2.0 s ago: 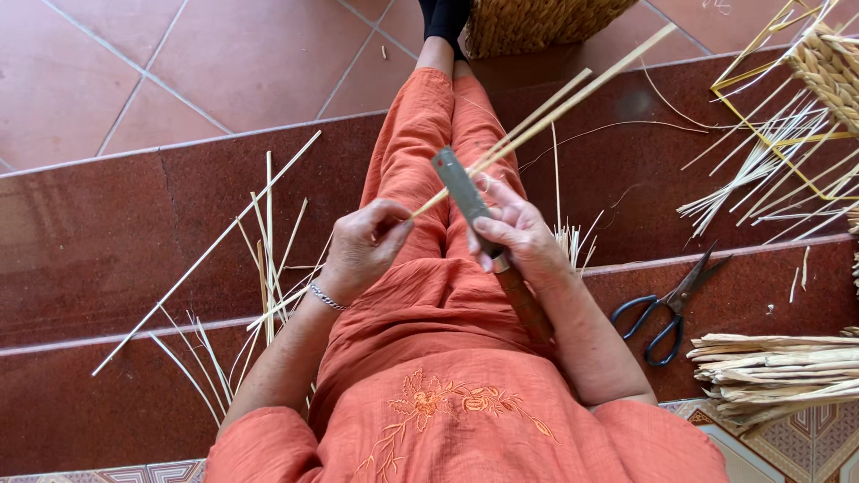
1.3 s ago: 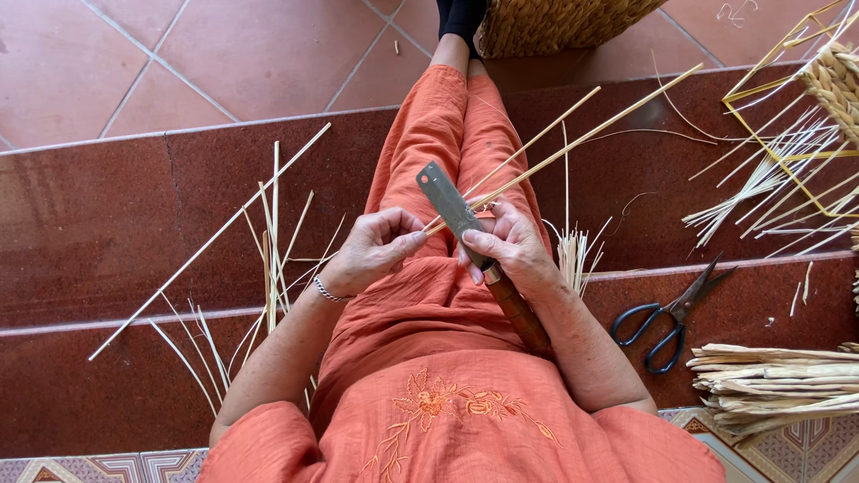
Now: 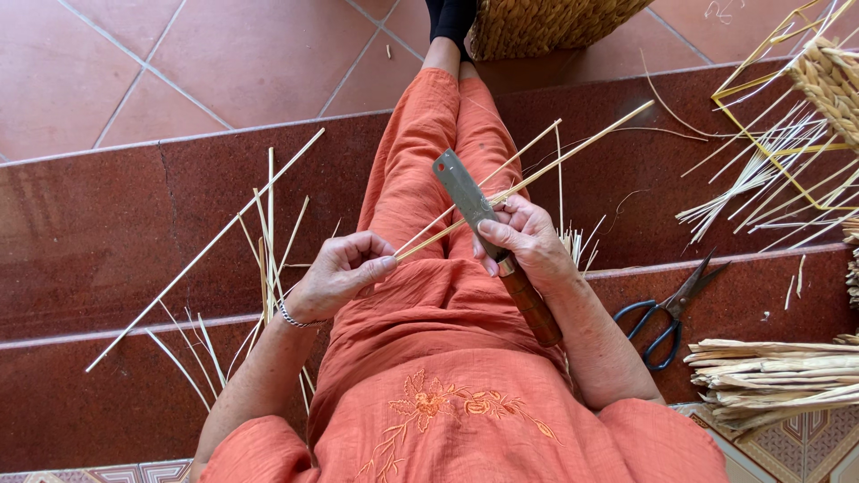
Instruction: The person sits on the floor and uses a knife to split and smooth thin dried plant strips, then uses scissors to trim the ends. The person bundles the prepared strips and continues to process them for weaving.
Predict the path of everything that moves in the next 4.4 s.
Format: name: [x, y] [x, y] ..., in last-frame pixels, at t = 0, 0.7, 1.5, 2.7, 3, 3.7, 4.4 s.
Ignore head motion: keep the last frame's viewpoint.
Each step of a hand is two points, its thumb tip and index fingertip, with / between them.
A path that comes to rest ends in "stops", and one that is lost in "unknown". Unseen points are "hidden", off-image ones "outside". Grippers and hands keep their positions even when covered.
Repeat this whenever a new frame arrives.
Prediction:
knife with wooden handle: [498, 250] [542, 225] [552, 220] [513, 224] [648, 170] [532, 220] [512, 232]
pair of thin split strips: [507, 192] [467, 219] [443, 173] [451, 180] [450, 182] [466, 194] [477, 162]
left hand: [389, 262]/[394, 261] [346, 283]/[352, 283] [343, 257]/[344, 258] [351, 261]/[352, 265] [351, 261]/[351, 262] [373, 263]/[374, 261] [406, 241]/[407, 243]
right hand: [486, 223]/[480, 218] [541, 193]/[531, 187] [558, 195]/[550, 139] [504, 191]/[500, 147] [659, 125]/[689, 95] [527, 188]/[519, 148] [503, 199]/[492, 157]

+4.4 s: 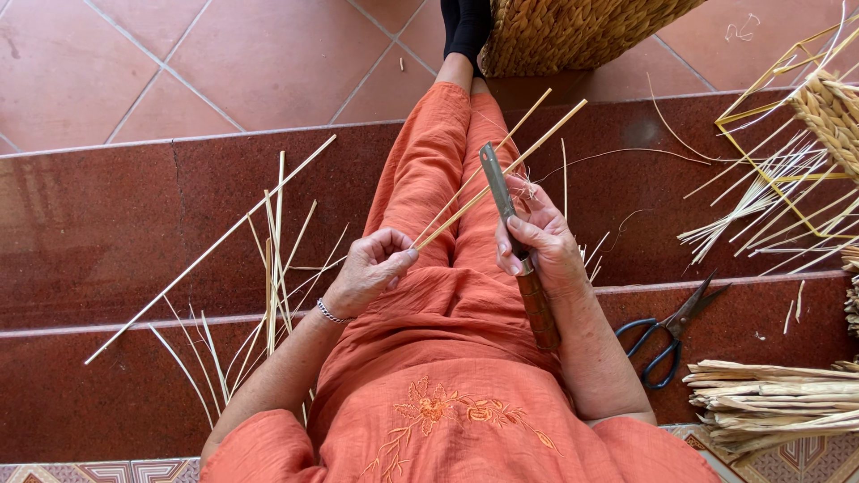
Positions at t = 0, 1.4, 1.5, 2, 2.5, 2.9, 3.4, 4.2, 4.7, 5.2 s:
knife with wooden handle: [519, 251] [525, 251] [503, 259] [495, 249] [570, 217] [566, 221] [469, 289] [523, 197] [517, 185] [525, 193]
pair of thin split strips: [490, 181] [479, 134] [477, 127] [461, 150] [372, 89] [426, 147] [351, 79] [226, 276] [186, 339] [167, 431]
left hand: [414, 252]/[414, 253] [430, 221]/[428, 218] [434, 219]/[433, 217] [436, 200]/[434, 200] [371, 137]/[374, 143] [406, 193]/[412, 200] [369, 126]/[374, 122] outside [195, 377]/[187, 378] [299, 292]/[289, 302]
right hand: [513, 218]/[505, 177] [519, 219]/[501, 166] [496, 228]/[479, 179] [486, 219]/[468, 170] [579, 185]/[562, 142] [578, 192]/[567, 140] [462, 281]/[434, 222] [505, 145]/[482, 130] [499, 137]/[475, 123] [508, 147]/[484, 132]

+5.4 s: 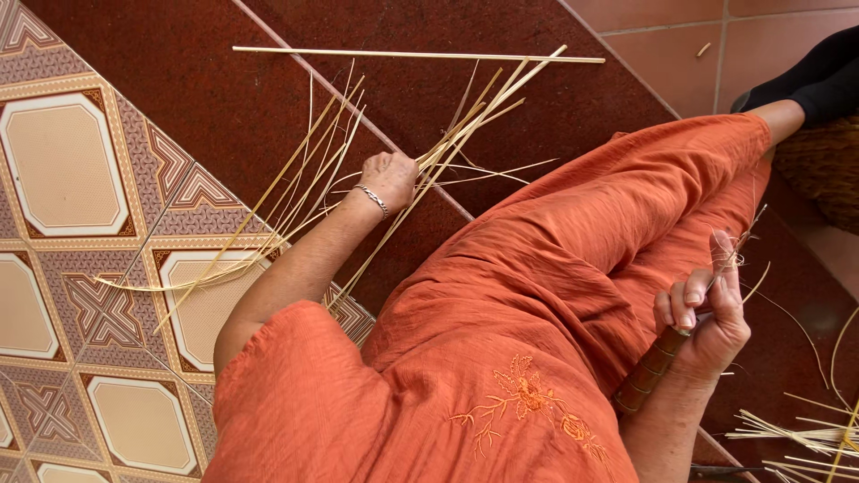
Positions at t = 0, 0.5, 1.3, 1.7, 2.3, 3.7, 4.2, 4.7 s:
knife with wooden handle: [690, 322] [682, 301] [679, 299] [679, 296] [661, 289] [664, 282] [645, 274] [604, 277]
long flat dried strip: hidden hidden [392, 145] [392, 145] [392, 145] [446, 132] [366, 217] [581, 218]
thin curved strip offcuts: [456, 170] [456, 170] [456, 170] [426, 152] [387, 135] [334, 163] stops
left hand: [405, 181]/[400, 180] [195, 213]/[200, 211] [370, 208]/[388, 213] [354, 182]/[357, 187] [307, 197]/[319, 190] [464, 151]/[440, 168] [352, 214]/[361, 216] [493, 208]/[508, 202]
right hand: [727, 284]/[718, 246] [718, 261]/[707, 225] [713, 258]/[701, 223] [711, 254]/[699, 219] [695, 250]/[684, 216] [696, 244]/[685, 204] [667, 236]/[658, 191] [610, 243]/[608, 179]

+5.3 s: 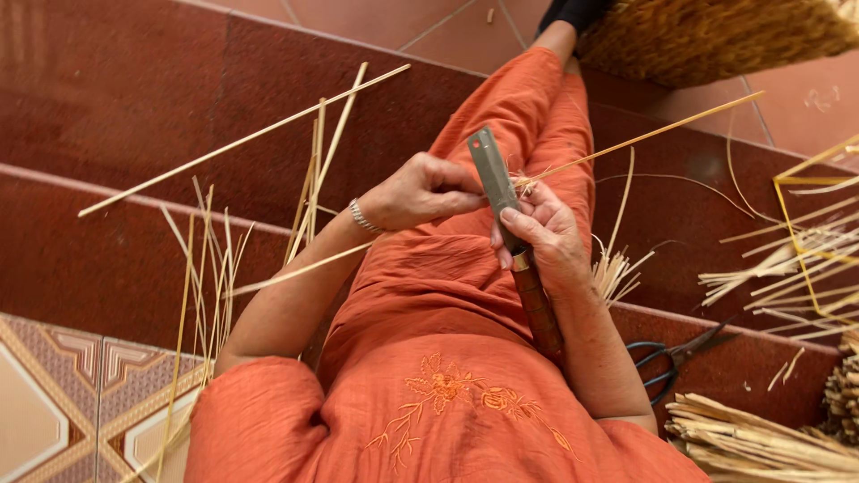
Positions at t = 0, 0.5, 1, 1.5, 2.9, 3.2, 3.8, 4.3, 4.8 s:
knife with wooden handle: [515, 247] [537, 270] [579, 266] [597, 258] [583, 281] [659, 267] [511, 295] [576, 280] [651, 274]
long flat dried strip: [503, 188] [487, 240] [456, 265] [508, 209] [510, 264] [503, 256] [560, 248] [526, 266] [499, 243]
left hand: [475, 204]/[487, 200] [434, 249]/[444, 244] [367, 269]/[379, 260] [442, 282]/[449, 291] [447, 258]/[452, 253] [434, 245]/[441, 238] [469, 242]/[475, 247] [448, 252]/[455, 261] [437, 234]/[443, 232]
right hand: [512, 211]/[505, 186] [534, 234]/[524, 218] [578, 236]/[568, 212] [609, 222]/[608, 210] [590, 248]/[580, 228] [686, 231]/[674, 211] [508, 265]/[507, 235] [582, 251]/[589, 228] [680, 246]/[691, 239]

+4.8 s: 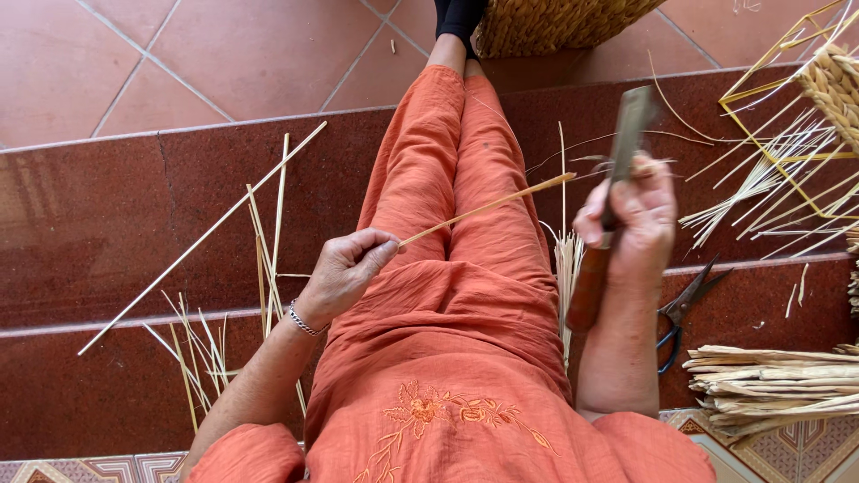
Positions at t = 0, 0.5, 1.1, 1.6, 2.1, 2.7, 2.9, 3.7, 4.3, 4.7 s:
knife with wooden handle: [605, 219] [511, 263] [485, 280] [486, 276] [516, 253] [547, 247] [505, 263] [486, 290] [505, 272] [628, 226]
long flat dried strip: [409, 241] [426, 224] [451, 242] [444, 252] [421, 266] [401, 253] [409, 252] [442, 260] [436, 267] [415, 267]
left hand: [394, 249]/[401, 245] [414, 237]/[424, 233] [431, 263]/[440, 251] [429, 270]/[436, 257] [409, 279]/[415, 269] [385, 268]/[393, 258] [394, 265]/[402, 256] [429, 276]/[435, 265] [431, 281]/[436, 269] [410, 275]/[418, 269]
right hand: [621, 183]/[629, 173] [500, 237]/[494, 189] [473, 255]/[466, 237] [474, 252]/[468, 236] [509, 225]/[506, 209] [550, 212]/[539, 184] [497, 233]/[492, 202] [475, 261]/[467, 243] [494, 241]/[490, 232] [640, 187]/[626, 172]

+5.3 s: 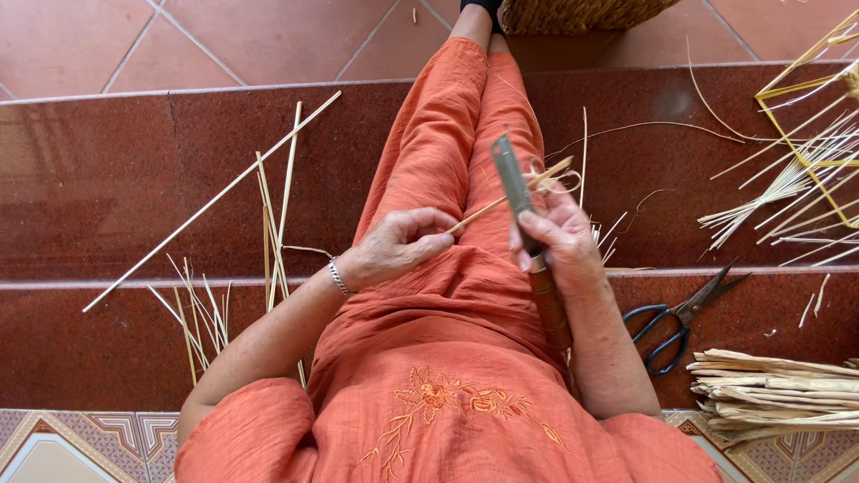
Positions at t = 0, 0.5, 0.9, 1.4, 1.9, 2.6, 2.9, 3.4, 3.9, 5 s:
knife with wooden handle: [533, 247] [593, 223] [480, 272] [539, 236] [493, 258] [555, 225] [637, 198] [516, 241] [535, 235] [642, 223]
long flat dried strip: [454, 229] [495, 190] [510, 190] [469, 211] [440, 228] [419, 238] [402, 230] [404, 247] [407, 239] [477, 154]
left hand: [446, 242]/[458, 234] [401, 244]/[408, 240] [431, 239]/[438, 237] [378, 263]/[387, 259] [412, 253]/[413, 244] [389, 260]/[398, 257] [373, 253]/[382, 251] [389, 254]/[399, 258] [395, 249]/[401, 251] [479, 172]/[472, 160]
right hand: [525, 212]/[521, 173] [607, 178]/[588, 133] [466, 240]/[456, 219] [537, 200]/[530, 173] [481, 223]/[473, 203] [560, 187]/[557, 151] [663, 148]/[661, 121] [511, 204]/[522, 150] [529, 201]/[527, 157] [669, 176]/[660, 147]

